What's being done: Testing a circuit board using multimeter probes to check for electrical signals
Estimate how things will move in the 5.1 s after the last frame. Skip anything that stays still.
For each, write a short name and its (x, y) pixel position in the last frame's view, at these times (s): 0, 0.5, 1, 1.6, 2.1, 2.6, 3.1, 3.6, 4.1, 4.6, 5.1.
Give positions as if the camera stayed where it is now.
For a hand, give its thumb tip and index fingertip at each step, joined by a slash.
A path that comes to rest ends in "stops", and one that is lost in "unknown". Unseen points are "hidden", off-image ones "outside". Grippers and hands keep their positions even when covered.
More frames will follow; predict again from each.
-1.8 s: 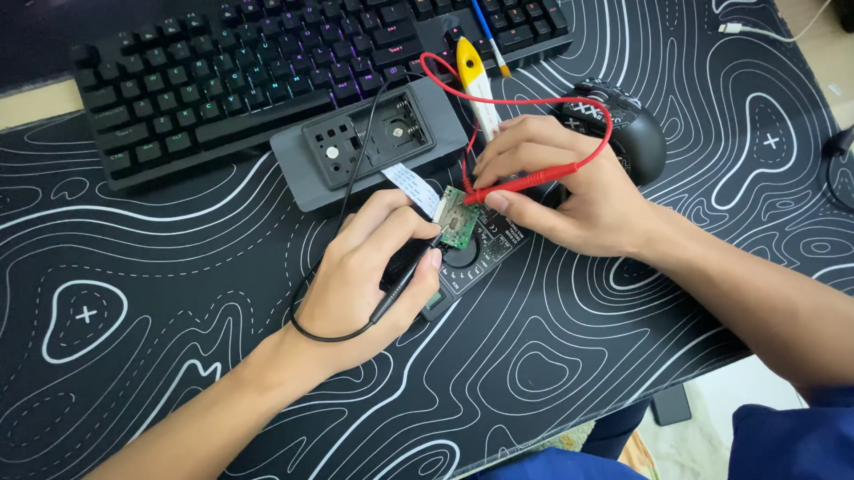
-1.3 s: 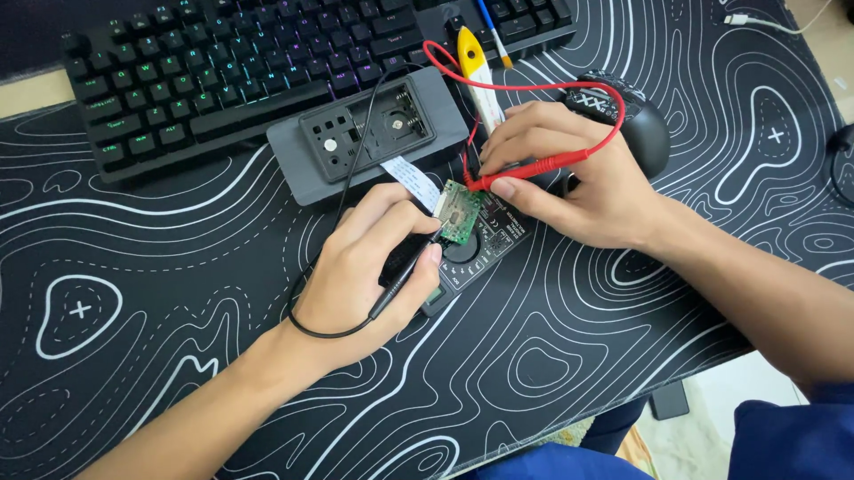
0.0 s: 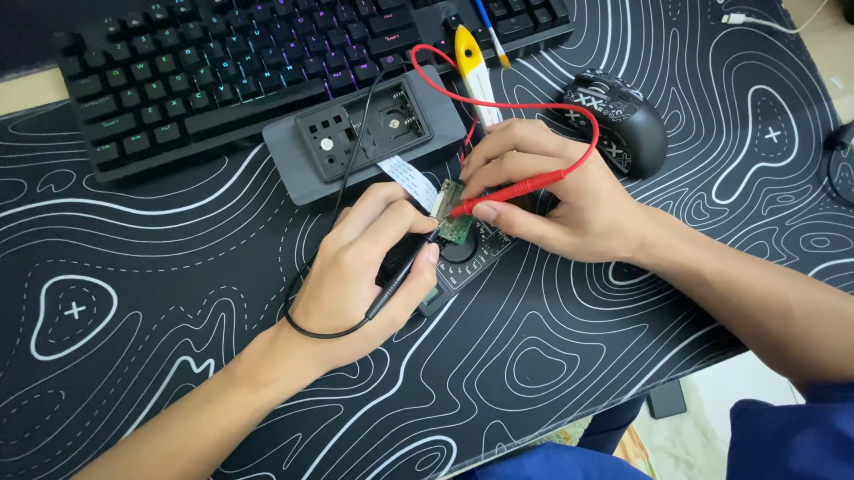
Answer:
red multimeter probe: (508, 193) (517, 177) (522, 170) (518, 165) (514, 177) (506, 187) (502, 196) (501, 197) (505, 185) (511, 173) (520, 161)
right hand: (476, 209)/(462, 197) (482, 192)/(473, 184) (487, 185)/(479, 178) (480, 178)/(482, 173) (475, 189)/(480, 183) (471, 197)/(467, 189) (469, 208)/(463, 200) (466, 212)/(458, 203) (470, 201)/(465, 195) (476, 186)/(474, 184) (483, 174)/(479, 168)

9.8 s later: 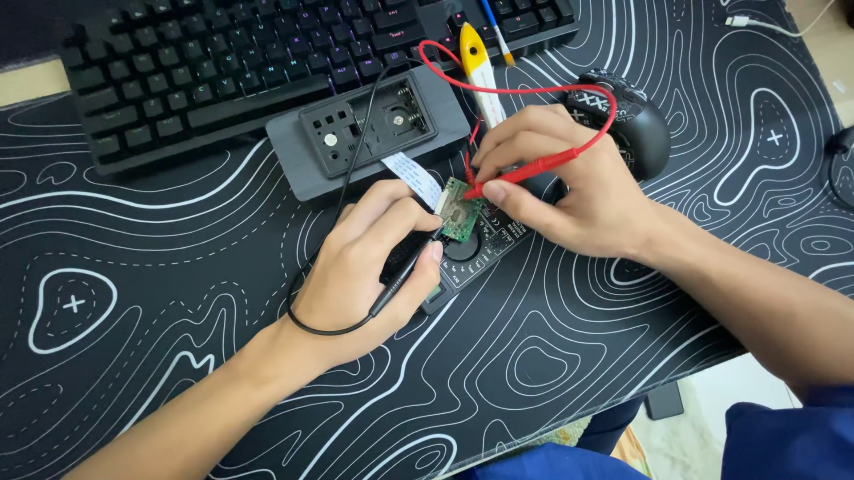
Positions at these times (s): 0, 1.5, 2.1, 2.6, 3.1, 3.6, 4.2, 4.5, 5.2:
red multimeter probe: (522, 173) (517, 182) (516, 179) (524, 168) (529, 158) (526, 159) (783, 306) hidden hidden
black multimeter probe: (402, 277) (401, 277) (402, 278) (401, 278) (401, 277) (401, 277) (399, 271) (381, 261) (371, 242)
left hand: (434, 244)/(436, 231) (435, 243)/(435, 233) (434, 244)/(434, 235) (434, 243)/(434, 233) (434, 243)/(434, 233) (435, 244)/(435, 233) (437, 234)/(439, 220) (426, 215)/(426, 195) (419, 180)/(414, 162)
right hand: (485, 187)/(484, 182) (481, 196)/(477, 193) (479, 195)/(476, 194) (486, 183)/(484, 182) (491, 170)/(488, 168) (488, 174)/(488, 174) (766, 330)/(728, 395) (848, 390)/outside (765, 263)/(766, 244)

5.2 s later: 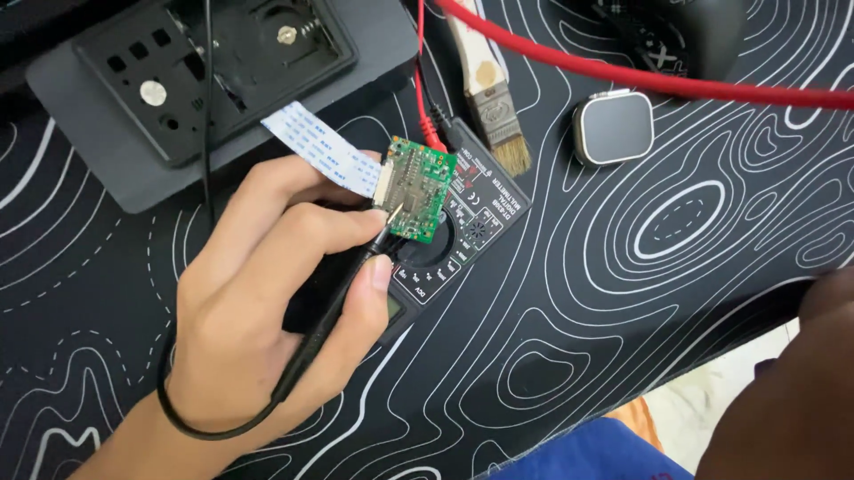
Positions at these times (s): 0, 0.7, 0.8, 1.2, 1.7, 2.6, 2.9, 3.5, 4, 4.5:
red multimeter probe: hidden (721, 196) (606, 188) (494, 243) (500, 238) (493, 230) (493, 233) (491, 237) (488, 239) (492, 231)
black multimeter probe: (327, 320) (348, 314) (358, 315) (385, 332) (384, 318) stops
left hand: (376, 250)/(372, 228) (394, 264)/(392, 240) (400, 265)/(398, 246) (422, 290)/(421, 272) (418, 283)/(420, 267) stops
right hand: (747, 303)/(748, 283) (729, 250)/(764, 250) (552, 249)/(549, 264) (450, 280)/(443, 264) (458, 256)/(454, 254) (447, 251)/(445, 243) (446, 252)/(447, 246) (443, 256)/(443, 252) (443, 257)/(442, 253) (445, 250)/(446, 246)

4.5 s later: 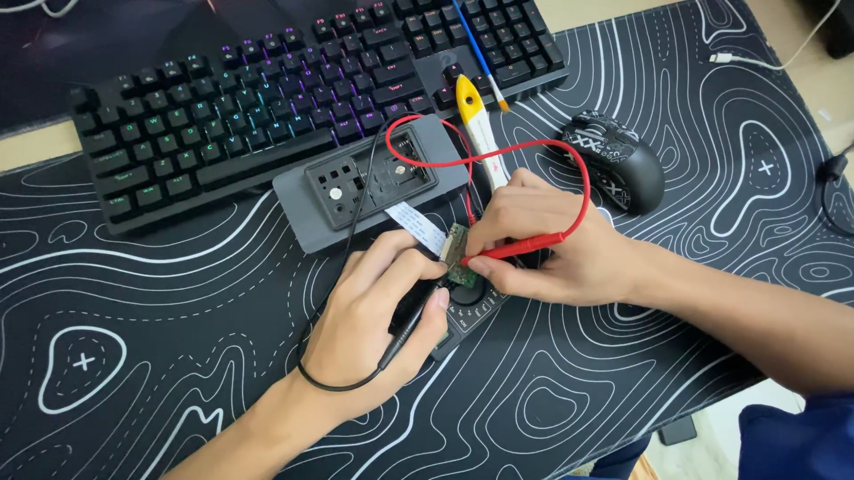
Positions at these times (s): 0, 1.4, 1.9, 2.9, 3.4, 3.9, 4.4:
red multimeter probe: (514, 249) (527, 246) (516, 257) (515, 240) (518, 230) (524, 218) (529, 203)
right hand: (470, 266)/(471, 262) (476, 247)/(481, 245) (470, 263)/(467, 255) (471, 261)/(466, 252) (472, 252)/(469, 243) (479, 234)/(479, 231) (483, 215)/(484, 213)

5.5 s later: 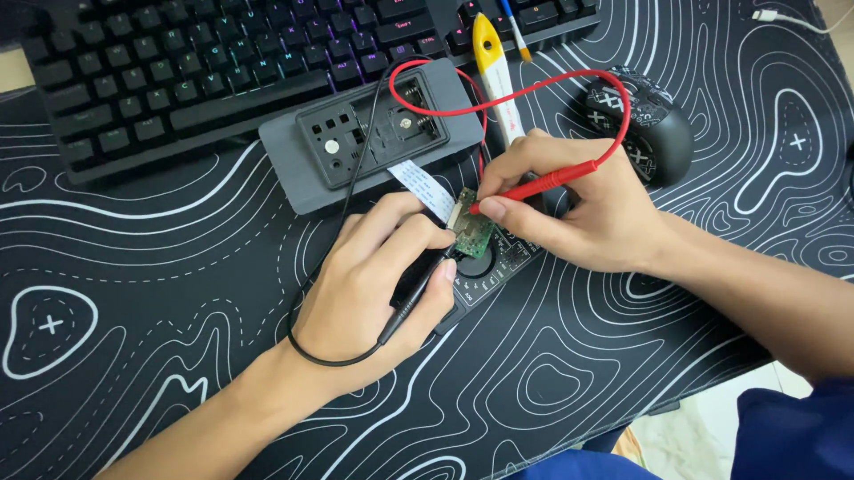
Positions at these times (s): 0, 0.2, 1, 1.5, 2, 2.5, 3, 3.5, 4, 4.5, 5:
red multimeter probe: (535, 187) (534, 192) (526, 207) (530, 191) (528, 196) (536, 180) (545, 167) (538, 178) (539, 179) (542, 172) (542, 169)
right hand: (485, 204)/(483, 200) (483, 211)/(482, 206) (477, 229)/(473, 222) (482, 211)/(480, 204) (481, 218)/(480, 213) (487, 201)/(488, 198) (494, 185)/(494, 184) (490, 198)/(491, 196) (490, 197)/(491, 194) (492, 192)/(491, 189) (491, 187)/(491, 186)

